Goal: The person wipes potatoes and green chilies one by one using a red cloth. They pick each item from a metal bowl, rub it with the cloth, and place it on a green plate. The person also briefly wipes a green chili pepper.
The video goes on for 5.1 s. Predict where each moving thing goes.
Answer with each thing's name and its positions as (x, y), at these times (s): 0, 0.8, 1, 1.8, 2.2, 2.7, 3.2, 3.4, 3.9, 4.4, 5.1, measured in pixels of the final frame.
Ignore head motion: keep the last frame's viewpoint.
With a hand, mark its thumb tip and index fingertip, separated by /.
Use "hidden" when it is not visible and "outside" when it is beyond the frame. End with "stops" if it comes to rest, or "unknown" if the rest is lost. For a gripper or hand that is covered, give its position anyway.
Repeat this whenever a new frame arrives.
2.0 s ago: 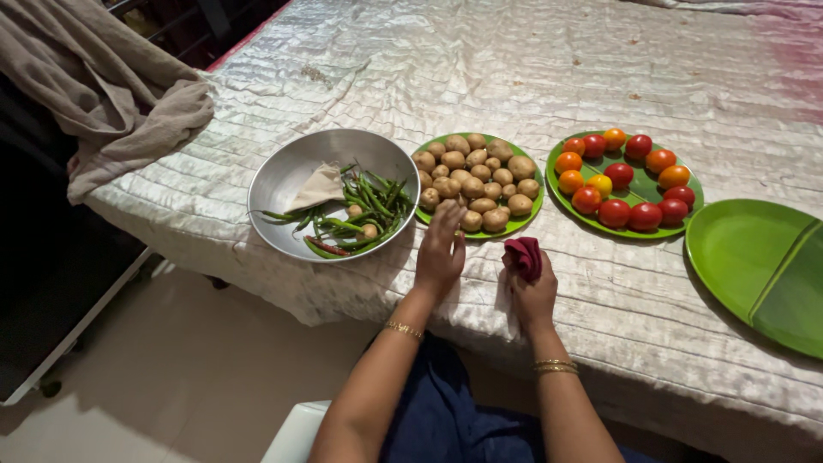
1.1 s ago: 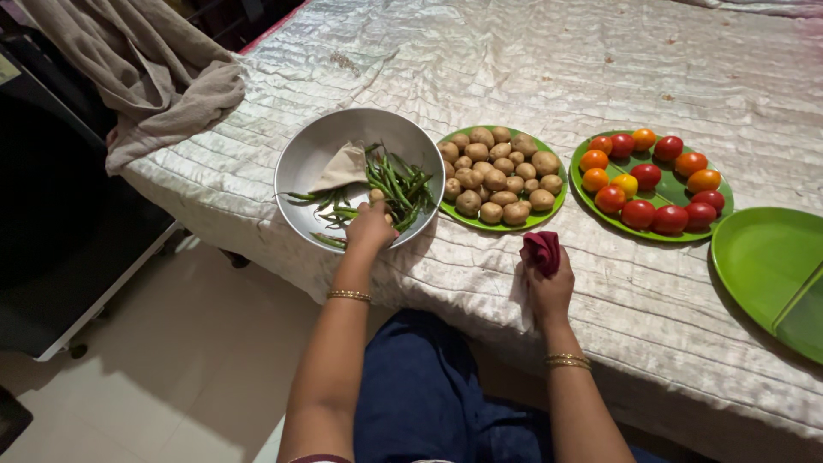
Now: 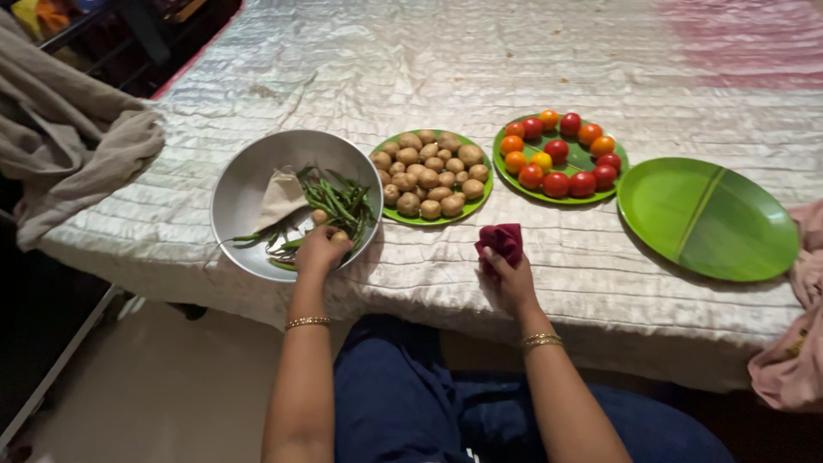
dark red cloth: (500, 243) (515, 245) (535, 235) (521, 224) (520, 223) (510, 227) (502, 229) (505, 229) (510, 230) (505, 228) (500, 229)
small brown potato: (338, 238) (404, 186) (483, 200) (506, 236) (500, 234) (498, 242) (490, 242) (495, 239) (492, 247) (490, 247) (485, 242)
left hand: (350, 243)/(335, 234) (416, 197)/(382, 166) (483, 209)/(474, 185) (501, 220)/(500, 229) (490, 219)/(491, 232) (484, 217)/(487, 231) (477, 217)/(485, 230) (481, 217)/(486, 228) (477, 215)/(484, 227) (478, 217)/(486, 227) (470, 214)/(479, 228)
right hand: (489, 252)/(490, 248) (510, 247)/(512, 246) (522, 238)/(526, 232) (516, 222)/(515, 223) (506, 228)/(509, 222) (504, 229)/(503, 230) (485, 243)/(500, 223) (494, 234)/(500, 226) (499, 232)/(505, 224) (492, 233)/(499, 225) (480, 252)/(495, 221)

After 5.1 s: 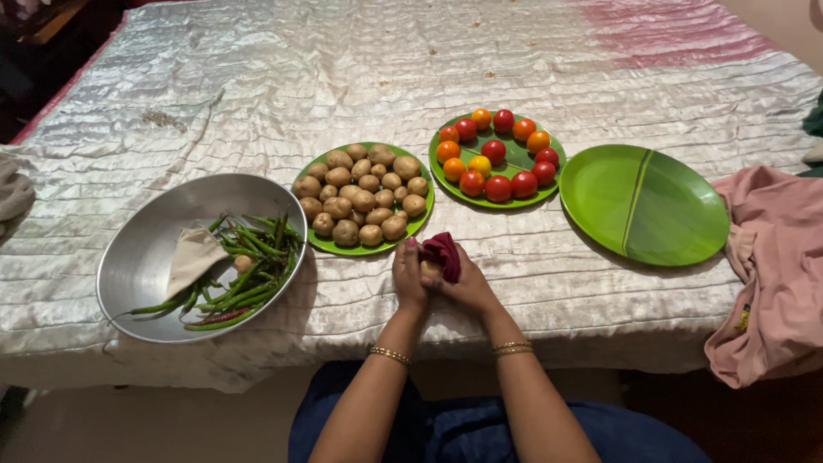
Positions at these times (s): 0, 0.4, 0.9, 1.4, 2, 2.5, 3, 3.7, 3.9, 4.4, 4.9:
dark red cloth: (442, 253) (470, 241) (469, 240) (467, 240) (466, 238) (479, 234) (486, 232) (483, 231) (483, 231) (473, 235) (471, 235)
small brown potato: (430, 270) (454, 271) (444, 261) (440, 257) (439, 252) (446, 247) (452, 239) (449, 240) (450, 240) (443, 244) (442, 244)
left hand: (409, 241)/(421, 253) (446, 251)/(449, 251) (427, 246)/(442, 253) (424, 244)/(436, 250) (429, 242)/(434, 245) (442, 246)/(442, 236) (452, 254)/(445, 230) (448, 251)/(443, 232) (449, 254)/(442, 232) (445, 252)/(438, 236) (445, 248)/(438, 237)
right hand: (425, 283)/(436, 243) (458, 246)/(457, 240) (456, 250)/(456, 240) (454, 260)/(456, 241) (454, 254)/(455, 238) (464, 244)/(463, 237) (468, 243)/(472, 232) (461, 246)/(466, 225) (461, 245)/(465, 226) (454, 250)/(462, 226) (451, 249)/(459, 227)

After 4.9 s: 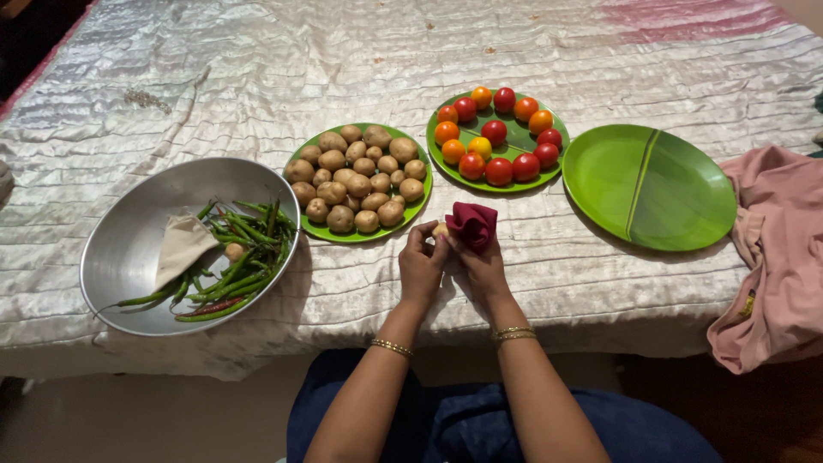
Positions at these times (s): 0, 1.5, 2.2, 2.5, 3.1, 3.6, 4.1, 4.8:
small brown potato: (441, 233) (448, 233) (453, 241) (458, 241) (443, 238) (441, 236) (440, 233) (449, 234)
left hand: (445, 237)/(437, 225) (456, 248)/(445, 219) (457, 259)/(456, 221) (467, 257)/(459, 218) (431, 232)/(443, 237) (424, 230)/(441, 232) (423, 232)/(437, 227) (435, 239)/(444, 225)
right hand: (451, 239)/(459, 215) (463, 235)/(461, 224) (460, 227)/(454, 217) (473, 223)/(464, 218) (457, 234)/(460, 228) (459, 241)/(460, 226) (459, 240)/(459, 224) (463, 228)/(456, 223)

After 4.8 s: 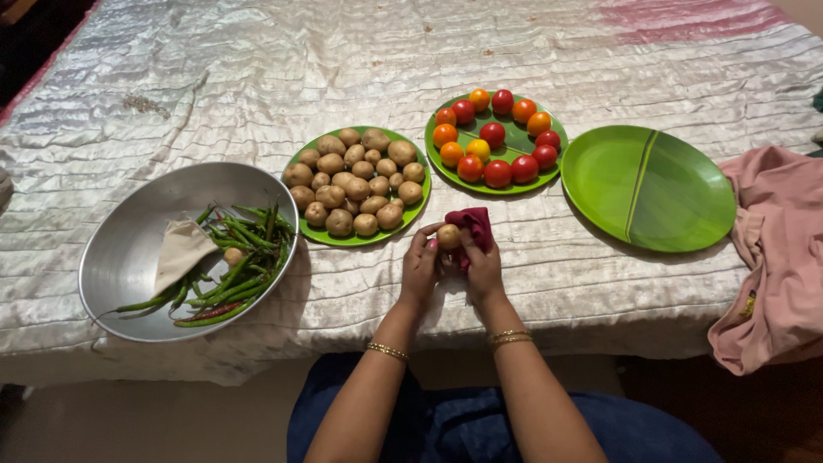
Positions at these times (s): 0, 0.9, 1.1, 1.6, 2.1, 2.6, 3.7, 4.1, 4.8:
right hand: (464, 231)/(457, 225) (460, 234)/(458, 226) (464, 233)/(459, 229) (461, 235)/(458, 225) (447, 246)/(454, 222) (457, 236)/(457, 230) (453, 238)/(455, 225) (456, 236)/(460, 226) (439, 253)/(449, 224)

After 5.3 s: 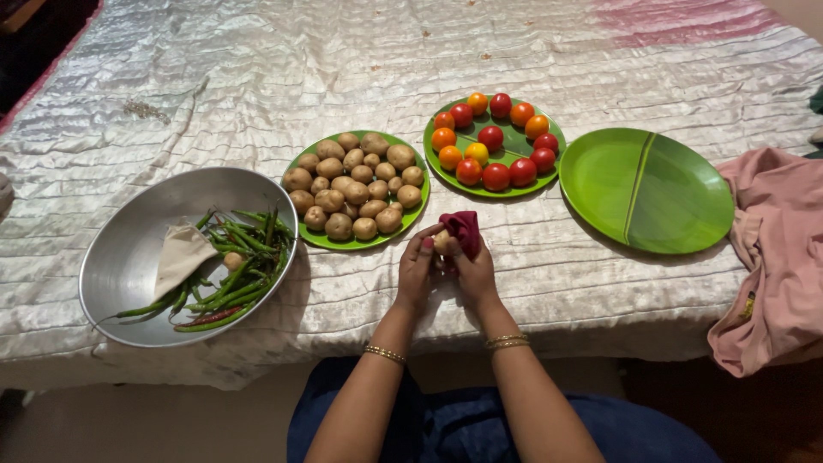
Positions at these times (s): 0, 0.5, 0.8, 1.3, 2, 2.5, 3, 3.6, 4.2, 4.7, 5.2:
dark red cloth: (462, 231) (467, 231) (467, 232) (473, 234) (470, 237) (459, 238) (452, 249) (440, 278) (432, 298) (435, 254) (467, 263)
small brown potato: (441, 240) (443, 240) (444, 241) (438, 240) (373, 189) (360, 188) (346, 187) stops
small round brown potato: (233, 260) (233, 260) (233, 260) (233, 260) (233, 260) (233, 260) hidden hidden hidden (254, 250) hidden
left hand: (429, 241)/(441, 229) (449, 248)/(445, 227) (441, 243)/(444, 229) (443, 245)/(438, 229) (411, 204)/(390, 181) (386, 221)/(375, 192) (240, 274)/(240, 254) (255, 267)/(250, 254) (255, 269)/(252, 261) (266, 258)/(247, 244) (264, 271)/(247, 263)
right hand: (450, 240)/(450, 230) (458, 241)/(456, 229) (457, 236)/(455, 228) (461, 239)/(463, 228) (455, 244)/(459, 232) (448, 247)/(454, 232) (441, 259)/(449, 245) (429, 286)/(448, 267) (428, 311)/(443, 280) (430, 266)/(448, 252) (469, 256)/(463, 248)

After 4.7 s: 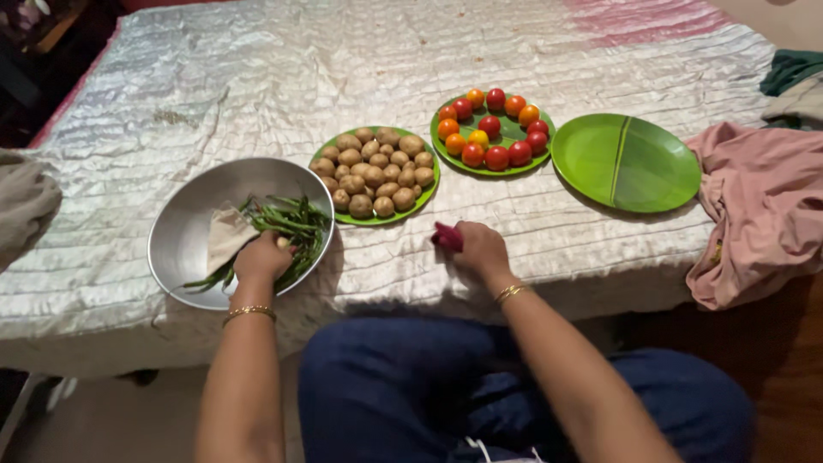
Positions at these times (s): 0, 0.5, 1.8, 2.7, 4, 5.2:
dark red cloth: (447, 237) (476, 244) (463, 247) (476, 208) (477, 217) (478, 208)
small round brown potato: (283, 242) hidden (385, 199) (456, 207) (458, 220) (459, 221)
left hand: (295, 247)/(276, 236) (290, 262)/(274, 256) (389, 205)/(394, 190) (459, 205)/(459, 198) (446, 216)/(454, 217) (455, 221)/(455, 217)
right hand: (443, 246)/(459, 235) (477, 237)/(471, 232) (466, 254)/(466, 256) (463, 222)/(460, 213) (474, 215)/(463, 213) (471, 205)/(468, 210)

